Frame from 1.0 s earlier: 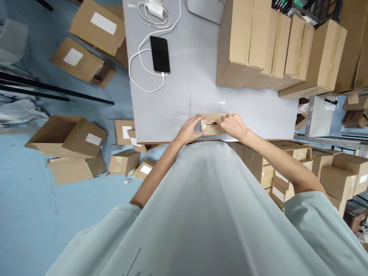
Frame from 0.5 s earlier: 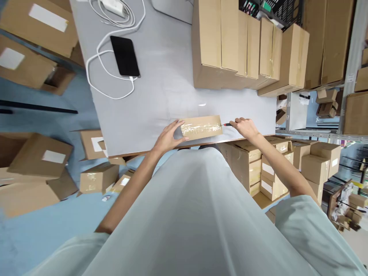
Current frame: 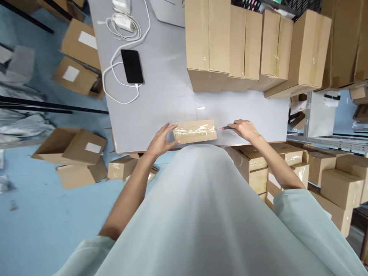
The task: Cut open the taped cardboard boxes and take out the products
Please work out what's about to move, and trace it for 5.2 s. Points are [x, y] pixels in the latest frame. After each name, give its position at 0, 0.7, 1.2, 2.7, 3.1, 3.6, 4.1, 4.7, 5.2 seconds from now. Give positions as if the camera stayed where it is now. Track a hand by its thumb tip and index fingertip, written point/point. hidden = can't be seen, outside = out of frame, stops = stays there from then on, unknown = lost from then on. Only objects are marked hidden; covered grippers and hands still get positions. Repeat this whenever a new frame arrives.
small taped cardboard box: [195, 131] [194, 130] [218, 120] [218, 120] [219, 122] [220, 124] [220, 122] [222, 119] [220, 118]
red and black utility knife: [229, 127] [238, 128] [245, 121] [206, 127] [207, 132] [210, 135] [210, 135] [241, 133] [237, 123]
left hand: [181, 141]/[176, 125] [211, 138]/[215, 117] [211, 136]/[203, 110] [204, 117]/[204, 113] [203, 119]/[204, 116] [203, 119]/[204, 117] [201, 117]/[204, 116] [221, 123]/[225, 118] [229, 129]/[232, 120]
right hand: [233, 128]/[229, 127] [238, 129]/[234, 130] [244, 125]/[241, 125] [211, 138]/[210, 124] [215, 145]/[212, 132] [218, 147]/[213, 135] [218, 149]/[213, 136] [242, 140]/[243, 129] [239, 130]/[239, 120]

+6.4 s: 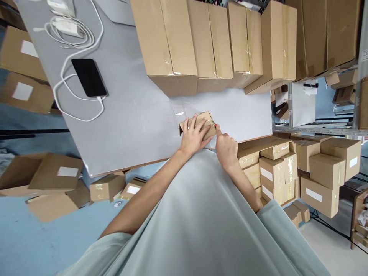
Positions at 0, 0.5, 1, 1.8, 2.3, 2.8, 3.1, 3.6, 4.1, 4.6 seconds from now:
small taped cardboard box: [200, 126] [197, 125] [197, 124] [198, 126] [196, 129] [178, 137] [171, 135] [170, 138] [168, 132] [169, 133]
red and black utility knife: [216, 127] [217, 130] [216, 130] [222, 138] [231, 122] [227, 126] stops
left hand: [211, 136]/[212, 125] [210, 135]/[210, 125] [210, 136]/[209, 126] [209, 136]/[209, 126] [188, 136]/[172, 127] [154, 142]/[151, 138] [154, 136]/[155, 136] [153, 142]/[150, 140] [144, 139]/[145, 143] [155, 153]/[146, 145]
right hand: [220, 137]/[217, 123] [222, 144]/[219, 129] [220, 145]/[217, 129] [224, 148]/[223, 136] [230, 129]/[233, 124] [199, 124]/[197, 122] [187, 128]/[187, 123] [186, 135]/[183, 121] [184, 130]/[182, 120] [185, 113]/[187, 116]

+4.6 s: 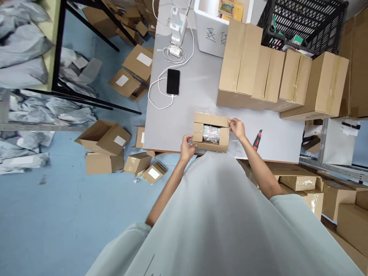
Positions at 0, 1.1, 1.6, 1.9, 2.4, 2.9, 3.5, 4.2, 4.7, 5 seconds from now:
small taped cardboard box: [211, 133] [211, 132] [212, 132] [212, 132] [212, 132] [212, 132] [211, 133] [208, 140] [186, 129] [172, 128]
green and pink product box: [211, 134] [211, 134] [211, 134] [211, 134] [211, 134] [214, 132] [213, 132] [197, 124] [216, 132] [215, 135]
crumpled clear plastic wrap: [211, 133] [211, 133] [219, 133] [216, 135] [215, 138] [219, 138] [224, 138] [216, 136] [185, 129] [185, 129]
left hand: [196, 145]/[192, 137] [184, 137]/[188, 128] [215, 139]/[216, 129] [207, 138]/[214, 132] [213, 142]/[216, 135] [205, 137]/[206, 125] [195, 138]/[203, 125] [186, 144]/[177, 127] [207, 148]/[200, 131] [208, 151]/[209, 139]
right hand: [228, 121]/[228, 123] [234, 140]/[234, 128] [227, 136]/[223, 127] [223, 137]/[221, 133] [220, 142]/[215, 132] [224, 142]/[219, 132] [227, 140]/[224, 133] [219, 138]/[220, 127] [207, 135]/[208, 135] [229, 121]/[222, 119]

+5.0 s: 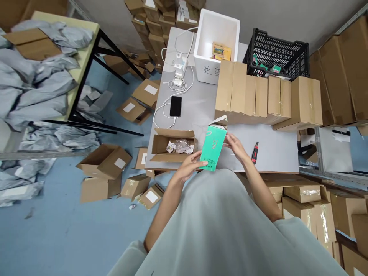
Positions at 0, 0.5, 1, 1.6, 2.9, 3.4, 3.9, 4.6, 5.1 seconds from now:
green and pink product box: [213, 146] [233, 154] [241, 156] [238, 150] [236, 156] [237, 155] [238, 149] stops
left hand: [208, 163]/[209, 153] [217, 170]/[221, 164] [217, 173]/[226, 164] [228, 168]/[224, 151] [224, 172]/[225, 157] [223, 172]/[225, 158] [223, 158]/[225, 152] [220, 159]/[222, 152] [228, 161]/[224, 150]
right hand: [226, 135]/[219, 134] [247, 136]/[241, 135] [255, 150]/[242, 132] [246, 145]/[244, 132] [253, 150]/[243, 150] [249, 154]/[243, 153] [243, 140]/[240, 131] [243, 135]/[239, 126] [235, 137]/[235, 132]

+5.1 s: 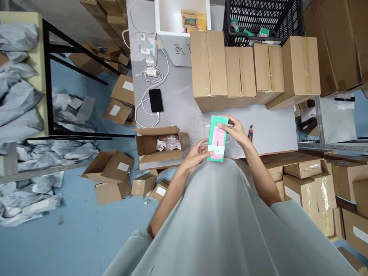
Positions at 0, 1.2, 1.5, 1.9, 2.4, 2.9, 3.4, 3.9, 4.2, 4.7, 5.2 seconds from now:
left hand: [215, 152]/[211, 140] [208, 155]/[208, 142] [205, 156]/[211, 146] [213, 154]/[208, 139] [207, 156]/[209, 143] [211, 152]/[206, 136] [209, 153]/[208, 141] [212, 154]/[205, 134] [214, 153]/[210, 139] [215, 146]/[210, 138] [208, 137]/[208, 135]
right hand: [217, 125]/[218, 119] [224, 122]/[221, 115] [224, 126]/[218, 117] [220, 125]/[222, 119] [228, 126]/[223, 115] [222, 125]/[224, 118] [225, 125]/[222, 114] [221, 124]/[223, 119] [220, 125]/[222, 121] [222, 129]/[218, 134] unknown

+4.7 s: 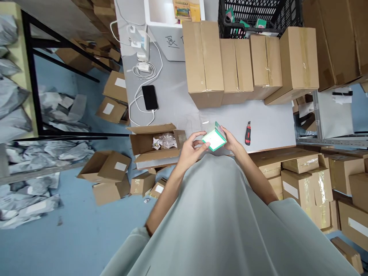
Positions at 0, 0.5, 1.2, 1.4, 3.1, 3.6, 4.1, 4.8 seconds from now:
green and pink product box: [214, 138] [215, 138] [212, 133] [211, 131] [221, 130] [203, 118] [196, 120] [252, 43]
left hand: [211, 144]/[206, 135] [205, 135]/[205, 132] [212, 148]/[209, 134] [198, 133]/[206, 134] [209, 145]/[212, 140] [202, 141]/[195, 130] [187, 138]/[187, 130] [246, 64]/[238, 57]

